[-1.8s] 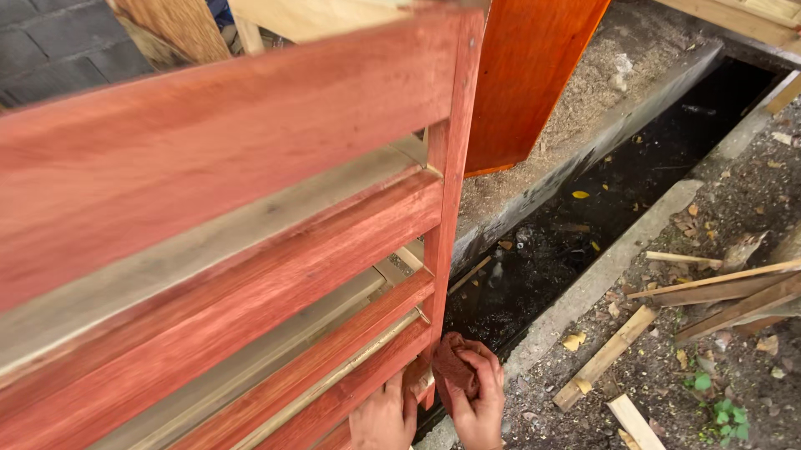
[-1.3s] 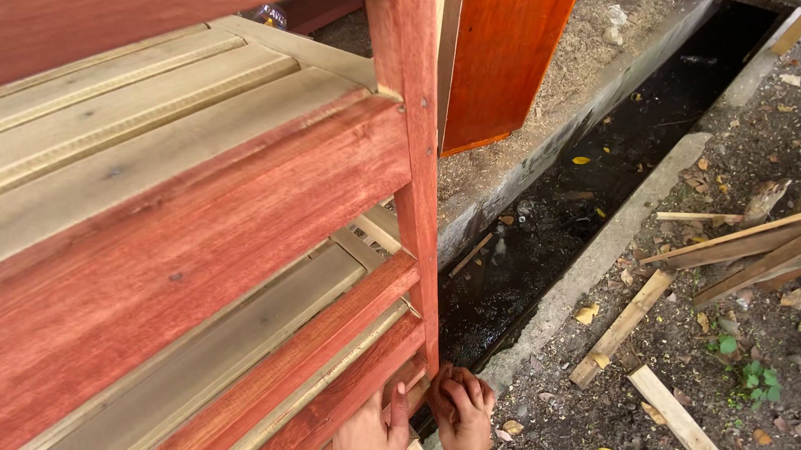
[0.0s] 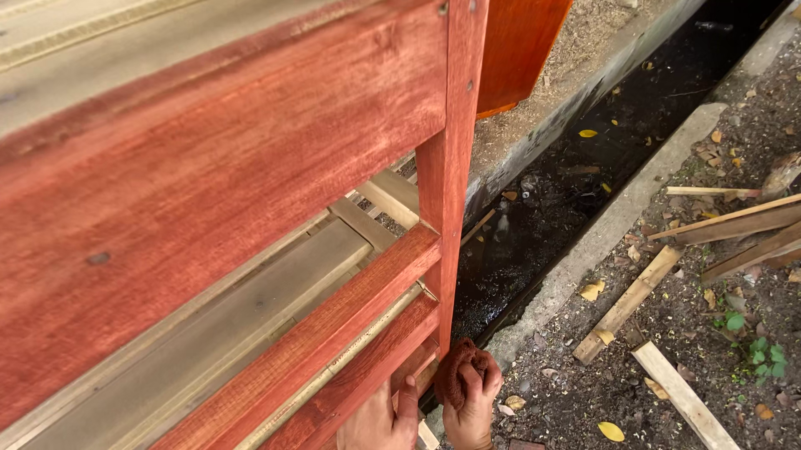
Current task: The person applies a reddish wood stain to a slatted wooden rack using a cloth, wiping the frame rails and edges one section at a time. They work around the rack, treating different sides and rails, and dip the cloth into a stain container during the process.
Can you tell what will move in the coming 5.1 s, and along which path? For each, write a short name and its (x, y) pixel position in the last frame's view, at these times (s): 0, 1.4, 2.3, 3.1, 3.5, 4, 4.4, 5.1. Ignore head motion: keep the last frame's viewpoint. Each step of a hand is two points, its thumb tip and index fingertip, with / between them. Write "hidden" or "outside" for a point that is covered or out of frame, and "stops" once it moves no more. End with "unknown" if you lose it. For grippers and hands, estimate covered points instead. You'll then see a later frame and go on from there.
reddish-brown staining cloth: (461, 373) (500, 412) (489, 385) (493, 386) (498, 388) (492, 399) (481, 412) (465, 407)
left hand: (409, 384)/(385, 350) (464, 382)/(456, 383) (422, 389)/(431, 370) (455, 372)/(438, 331) (457, 375)/(431, 334) (453, 380)/(418, 341) (439, 399)/(420, 343) (401, 388)/(404, 376)
right hand: (445, 379)/(457, 354) (508, 408)/(496, 360) (528, 371)/(503, 359) (502, 367)/(483, 370) (504, 375)/(485, 374) (500, 377)/(473, 378) (482, 395)/(462, 390) (488, 399)/(465, 383)

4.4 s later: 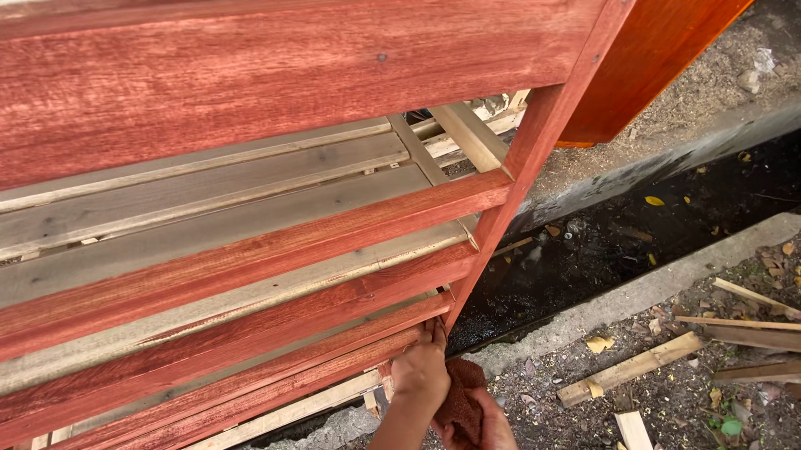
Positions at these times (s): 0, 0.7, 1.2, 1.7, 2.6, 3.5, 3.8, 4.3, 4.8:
reddish-brown staining cloth: (462, 400) (452, 386) (465, 393) (483, 392) (473, 398) outside outside (318, 444) (429, 413)
left hand: (430, 372)/(430, 320) (403, 347)/(408, 340) (405, 371)/(397, 351) (420, 365)/(427, 322) (424, 360)/(437, 342) outside/(218, 399) outside/(141, 433) (262, 424)/(260, 376) (380, 385)/(381, 340)
right hand: (468, 387)/(450, 378) (476, 386)/(458, 370) (509, 423)/(498, 369) (497, 419)/(488, 363) (492, 422)/(491, 375) outside/(269, 438) outside outside/(339, 411) (442, 428)/(449, 388)

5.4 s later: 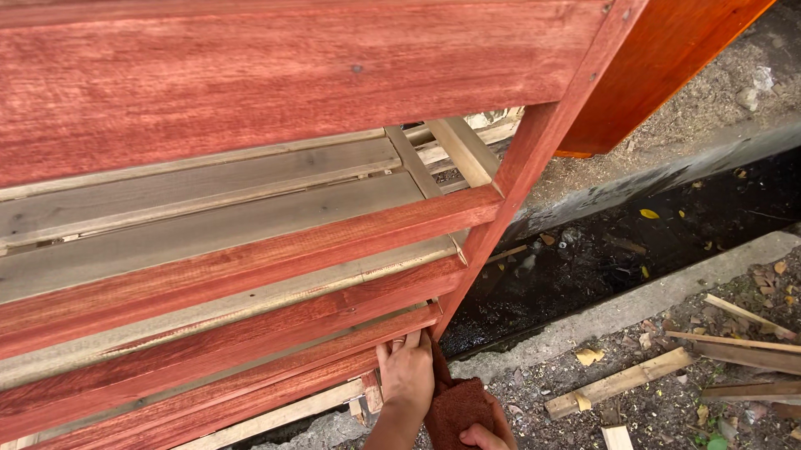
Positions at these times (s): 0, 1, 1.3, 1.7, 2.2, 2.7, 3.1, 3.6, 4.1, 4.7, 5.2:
reddish-brown staining cloth: (456, 408) (465, 408) (478, 402) (469, 407) (468, 416) (495, 411) (502, 422) outside outside outside (347, 400)
left hand: (415, 362)/(421, 345) (421, 339)/(410, 333) (435, 329)/(414, 330) (425, 329)/(407, 326) (421, 339)/(416, 340) (436, 377)/(422, 362) (413, 402)/(422, 395) (311, 414)/(392, 407) outside/(245, 414) outside (338, 399)/(332, 344)
right hand: (468, 426)/(470, 387) (482, 428)/(478, 390) (499, 426)/(493, 384) (485, 425)/(489, 387) (481, 436)/(484, 395) (487, 422)/(485, 387) (537, 424)/(524, 390) outside/(433, 449) outside (319, 430)/(274, 389) (474, 311)/(472, 257)

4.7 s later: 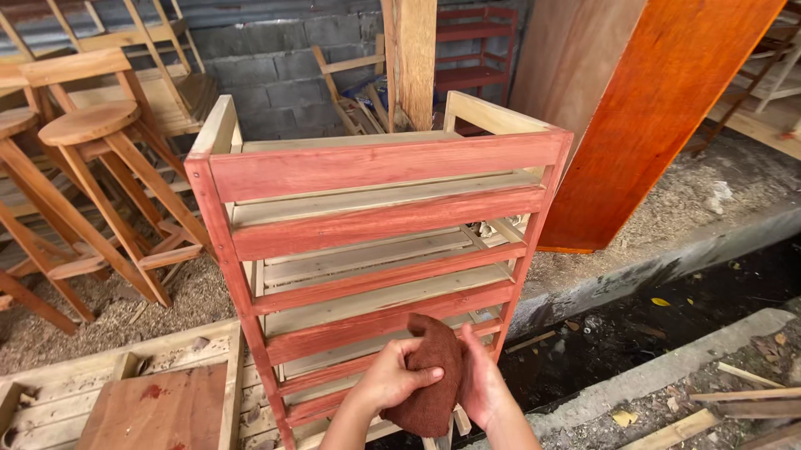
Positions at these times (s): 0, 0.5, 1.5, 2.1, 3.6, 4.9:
reddish-brown staining cloth: (428, 375) (470, 336) (448, 331) (399, 340) (251, 319) (260, 362)
left hand: (441, 375)/(440, 352) (469, 329)/(459, 316) (445, 330)/(437, 320) (399, 336)/(394, 318) (249, 336)/(222, 333) (213, 339)/(220, 338)
right hand: (469, 330)/(437, 334) (519, 294)/(514, 280) (485, 304)/(486, 282) (432, 326)/(412, 314) (255, 288)/(301, 257) (300, 323)/(253, 338)

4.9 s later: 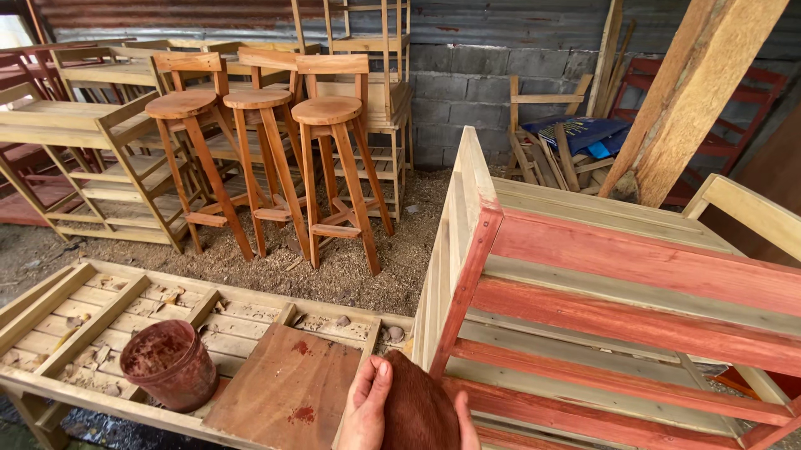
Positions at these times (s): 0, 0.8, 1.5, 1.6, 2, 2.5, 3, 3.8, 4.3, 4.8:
reddish-brown staining cloth: (417, 408) (406, 360) (415, 410) (416, 411) (430, 403) (435, 388) (417, 379) (421, 370) (442, 413) (513, 429)
left hand: (385, 364)/(388, 363) (369, 311)/(376, 304) (415, 362)/(448, 376) (421, 358)/(451, 381) (416, 386)/(454, 382) (407, 357)/(437, 339) (433, 363)/(441, 345) (428, 355)/(439, 333) (447, 389)/(441, 347) (428, 375)/(419, 334)
right hand: (465, 385)/(413, 374) (430, 360)/(435, 336) (431, 392)/(441, 374) (421, 394)/(445, 365) (442, 417)/(470, 362) (484, 392)/(482, 382) (447, 374)/(450, 367) (466, 366)/(470, 369) (477, 393)/(466, 378) (556, 429)/(561, 433)

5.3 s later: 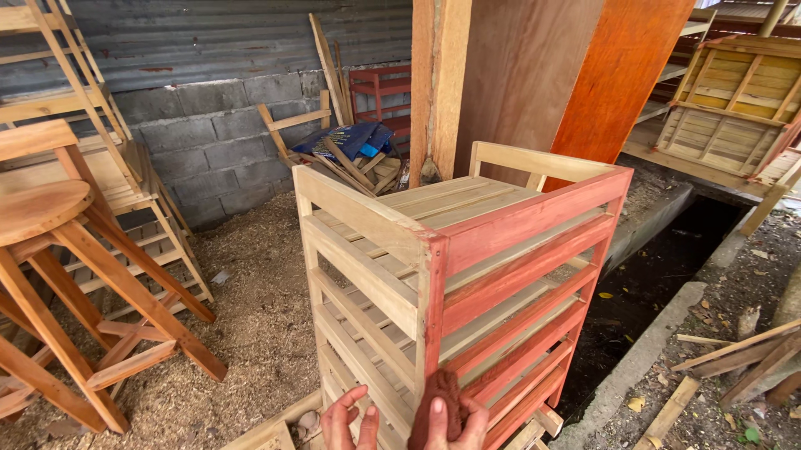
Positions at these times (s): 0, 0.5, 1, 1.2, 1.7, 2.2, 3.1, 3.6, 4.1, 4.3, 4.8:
reddish-brown staining cloth: (438, 406) (403, 423) (372, 405) (364, 355) (401, 293) (404, 249) (404, 385) (407, 373) (411, 360) (407, 410) (402, 262)
left hand: (375, 401)/(362, 385) (367, 414)/(354, 371) (397, 406)/(386, 363) (384, 333)/(354, 299) (408, 290)/(383, 270) (420, 258)/(385, 238) (420, 387)/(393, 367) (416, 376)/(396, 362) (412, 344)/(394, 340) (411, 403)/(393, 392) (403, 254)/(385, 256)
right hand: (440, 394)/(463, 396) (431, 400)/(395, 392) (414, 369)/(418, 358) (439, 345)/(445, 333) (475, 348)/(475, 343) (471, 354)/(470, 349) (458, 386)/(458, 378) (464, 399)/(464, 391) (467, 404)/(468, 396) (472, 400)/(472, 392) (476, 395)/(477, 388)

